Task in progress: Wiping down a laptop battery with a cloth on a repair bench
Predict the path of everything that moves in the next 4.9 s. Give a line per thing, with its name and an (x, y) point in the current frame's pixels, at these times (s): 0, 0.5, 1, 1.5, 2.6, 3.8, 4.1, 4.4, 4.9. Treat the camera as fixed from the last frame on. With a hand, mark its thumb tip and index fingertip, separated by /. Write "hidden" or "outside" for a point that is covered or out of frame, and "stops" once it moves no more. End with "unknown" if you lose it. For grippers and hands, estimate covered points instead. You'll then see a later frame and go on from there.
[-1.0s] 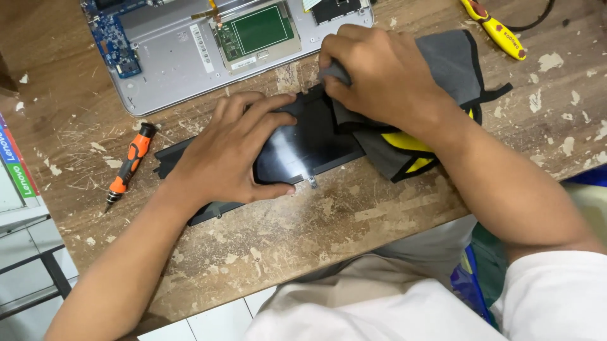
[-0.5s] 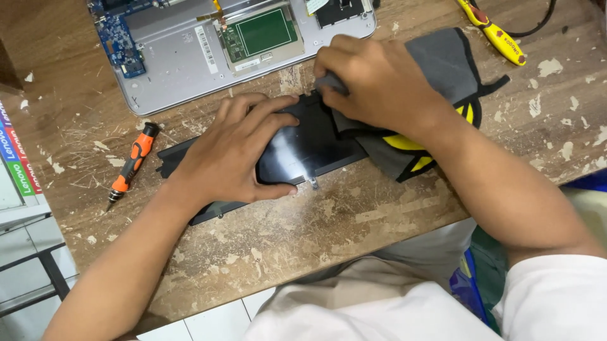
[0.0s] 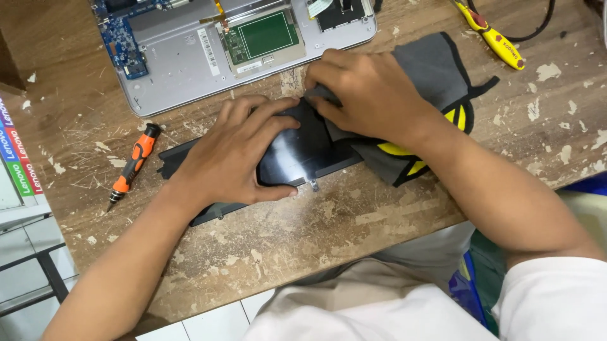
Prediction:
right hand: (314, 95)/(314, 86) (338, 81)/(341, 75) (312, 111)/(308, 104) (314, 104)/(314, 95) (334, 83)/(332, 80) (336, 83)/(338, 79) (316, 98)/(315, 92) (311, 103)/(310, 96) (321, 87)/(324, 83)

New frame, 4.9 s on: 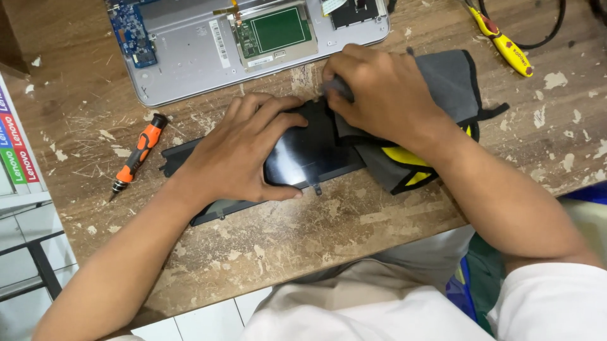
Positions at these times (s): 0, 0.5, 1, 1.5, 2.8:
left hand: (298, 199)/(303, 123) (299, 198)/(303, 123) (297, 197)/(303, 122) (298, 199)/(302, 123) (298, 202)/(300, 111)
right hand: (332, 84)/(335, 80) (354, 77)/(353, 72) (345, 76)/(347, 74) (330, 88)/(335, 83) (321, 101)/(322, 94)

